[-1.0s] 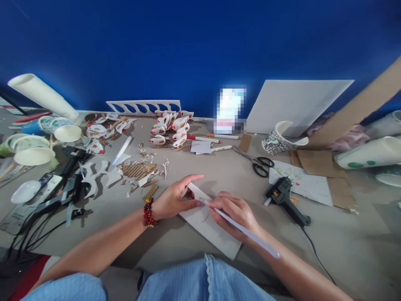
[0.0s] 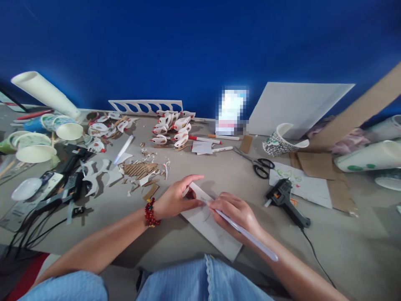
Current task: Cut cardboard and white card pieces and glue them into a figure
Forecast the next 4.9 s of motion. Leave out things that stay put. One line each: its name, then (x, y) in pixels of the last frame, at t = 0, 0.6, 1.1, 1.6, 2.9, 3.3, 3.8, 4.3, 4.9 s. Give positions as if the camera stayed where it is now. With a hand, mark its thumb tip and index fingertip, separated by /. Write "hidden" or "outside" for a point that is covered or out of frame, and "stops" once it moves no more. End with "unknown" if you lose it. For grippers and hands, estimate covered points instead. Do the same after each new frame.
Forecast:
white card strip with oval cutout: (210, 221) (210, 222) (210, 224) (211, 225) (212, 216) (213, 217) (214, 218) (215, 216) (209, 198)
lavender craft knife: (241, 230) (245, 232) (248, 232) (251, 234) (251, 224) (247, 222) (248, 224) (267, 227) (251, 219)
left hand: (203, 204)/(203, 178) (204, 206)/(204, 179) (205, 208)/(205, 180) (206, 208)/(205, 181) (204, 199)/(200, 188) (205, 201)/(200, 192) (205, 201)/(201, 193) (205, 200)/(199, 191) (201, 193)/(192, 189)
right hand: (214, 210)/(210, 210) (217, 211)/(212, 213) (217, 212)/(214, 215) (219, 212)/(216, 216) (222, 209)/(216, 207) (219, 208)/(215, 207) (218, 207)/(217, 210) (229, 208)/(225, 209) (223, 203)/(220, 198)

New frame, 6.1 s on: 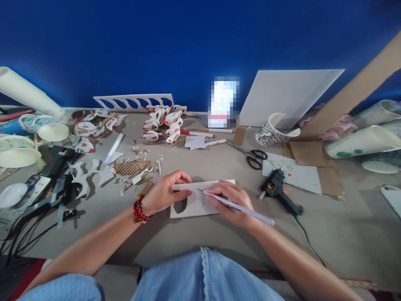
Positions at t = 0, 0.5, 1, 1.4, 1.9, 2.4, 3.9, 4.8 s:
lavender craft knife: (238, 207) (235, 206) (234, 203) (245, 189) (241, 190) (246, 194) (209, 188) (218, 193)
right hand: (211, 196)/(207, 195) (208, 197)/(202, 194) (208, 195)/(204, 194) (229, 184)/(214, 185) (232, 186)/(211, 182) (226, 189)/(215, 188) (220, 193)/(204, 186) (226, 201)/(205, 190)

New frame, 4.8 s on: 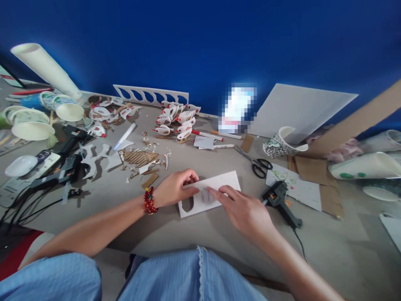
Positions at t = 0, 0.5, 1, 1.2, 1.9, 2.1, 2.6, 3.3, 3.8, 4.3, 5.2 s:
lavender craft knife: (222, 194) (223, 193) (222, 192) (218, 190) hidden hidden hidden hidden (227, 174) (207, 183) (206, 183)
right hand: (229, 203)/(210, 190) (227, 202)/(209, 189) (229, 198)/(208, 189) (227, 196)/(208, 189) (224, 192)/(209, 190) (223, 192)/(210, 190) (221, 190)/(207, 188) (224, 190)/(212, 190) (241, 189)/(217, 177) (224, 195)/(209, 183) (224, 194)/(207, 184)

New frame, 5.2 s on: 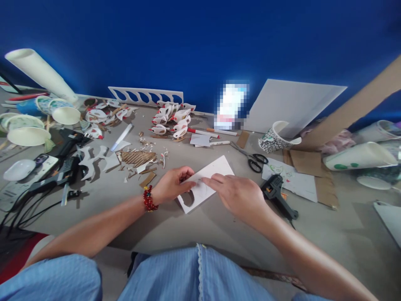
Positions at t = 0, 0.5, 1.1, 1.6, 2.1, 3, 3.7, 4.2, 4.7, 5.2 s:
white card strip with oval cutout: (202, 184) (203, 184) (201, 186) (204, 179) (202, 179) (201, 178) (201, 176) (200, 174) (200, 176) (201, 179)
lavender craft knife: (202, 180) (201, 177) (201, 181) (212, 175) (206, 180) (201, 181) (199, 180) (196, 178) (195, 182) (217, 178)
right hand: (220, 189)/(204, 180) (221, 187)/(205, 179) (222, 188)/(210, 187) (227, 183)/(211, 170) (221, 188)/(206, 179) (219, 191)/(203, 182) (217, 188)/(203, 183) (216, 186)/(202, 182) (215, 186)/(204, 186) (221, 182)/(208, 174)

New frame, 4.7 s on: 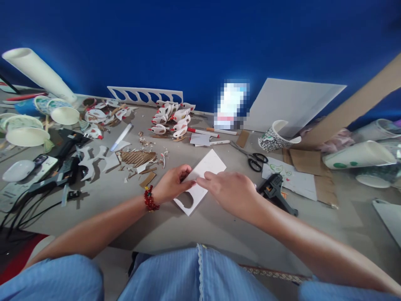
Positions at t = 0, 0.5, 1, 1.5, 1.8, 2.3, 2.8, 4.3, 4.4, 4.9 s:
lavender craft knife: (195, 181) (217, 177) (221, 189) (216, 177) (210, 179) (204, 180) (204, 180) (200, 178) stops
right hand: (215, 186)/(204, 185) (221, 181)/(208, 174) (220, 188)/(206, 170) (220, 183)/(214, 175) (220, 188)/(209, 179) (219, 190)/(206, 179) (219, 190)/(206, 179) (215, 187)/(208, 185) (215, 187)/(206, 185) (215, 187)/(210, 186)

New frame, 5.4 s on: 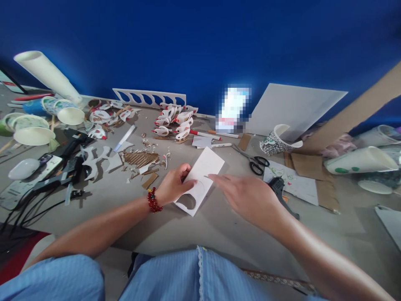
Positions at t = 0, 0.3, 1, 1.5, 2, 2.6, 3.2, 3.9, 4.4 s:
lavender craft knife: (208, 176) (204, 181) (203, 182) (200, 181) (209, 176) (207, 182) (203, 182) (203, 180) (207, 179)
left hand: (196, 182)/(192, 178) (197, 181)/(193, 179) (198, 182)/(193, 179) (197, 183)/(193, 179) (196, 183)/(192, 178) (197, 182)/(193, 178) (198, 184)/(192, 180) (196, 182)/(191, 178) (196, 179)/(193, 169)
right hand: (226, 190)/(210, 178) (219, 192)/(207, 182) (220, 195)/(207, 184) (217, 192)/(209, 189) (227, 189)/(215, 181) (220, 191)/(210, 182) (221, 192)/(210, 186) (223, 189)/(213, 187) (221, 189)/(209, 179)

